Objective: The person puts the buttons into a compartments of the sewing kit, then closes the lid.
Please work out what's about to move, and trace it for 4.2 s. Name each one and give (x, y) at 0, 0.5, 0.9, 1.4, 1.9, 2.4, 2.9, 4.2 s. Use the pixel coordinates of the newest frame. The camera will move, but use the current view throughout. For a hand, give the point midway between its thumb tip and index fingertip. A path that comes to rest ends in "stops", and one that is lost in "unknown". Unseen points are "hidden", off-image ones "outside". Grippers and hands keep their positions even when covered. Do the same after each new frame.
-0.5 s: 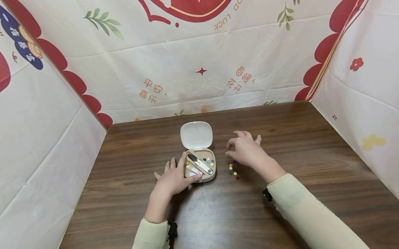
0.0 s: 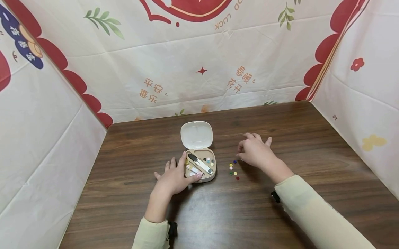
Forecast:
right hand: (244, 156) (249, 158) (250, 160) (250, 160) (250, 160) (240, 156) (228, 154) (217, 158)

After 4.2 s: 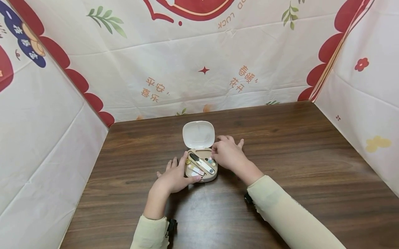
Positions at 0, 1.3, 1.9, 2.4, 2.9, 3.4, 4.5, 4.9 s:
dark blue button: (237, 162) (237, 162) (237, 162) (237, 162) (237, 162) (237, 161) (235, 159) (230, 156)
right hand: (219, 157) (237, 155) (244, 160) (244, 162) (246, 162) (247, 163) (243, 158) (238, 156)

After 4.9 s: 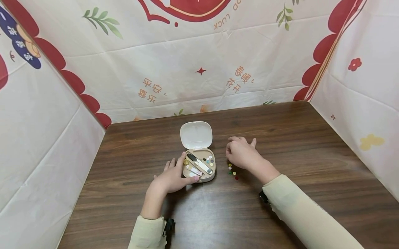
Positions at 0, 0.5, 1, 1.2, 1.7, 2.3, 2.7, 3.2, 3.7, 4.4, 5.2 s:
dark blue button: (227, 156) (216, 153) (210, 152) (210, 152) (209, 154) stops
right hand: (235, 156) (225, 154) (217, 154) (217, 154) (217, 153) (227, 156) (237, 165) (244, 175) (245, 177) stops

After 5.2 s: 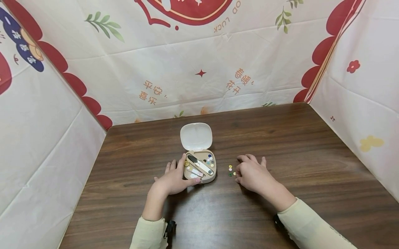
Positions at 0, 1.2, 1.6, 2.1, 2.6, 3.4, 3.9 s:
red button: (236, 180) (237, 180) (235, 180) (229, 173) (222, 166) (213, 159) (206, 156)
right hand: (245, 181) (246, 182) (244, 180) (239, 172) (231, 167) (219, 160) (214, 157)

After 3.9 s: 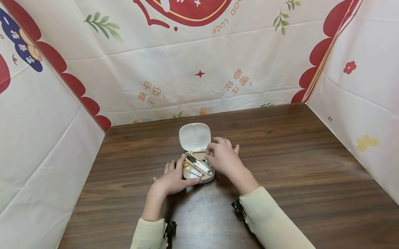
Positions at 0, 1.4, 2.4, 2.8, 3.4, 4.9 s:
right hand: (213, 157) (213, 157) (233, 152) (244, 154) (244, 157) (248, 160)

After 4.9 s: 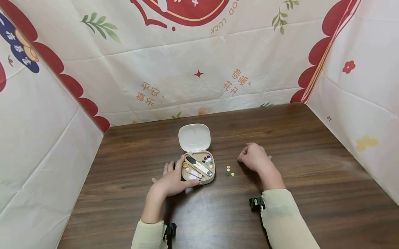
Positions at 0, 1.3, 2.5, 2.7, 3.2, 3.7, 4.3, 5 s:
purple button: (238, 159) (218, 152) (206, 154) stops
right hand: (247, 160) (226, 152) (213, 155) (214, 154) (220, 153) (227, 158) (234, 167) (239, 174)

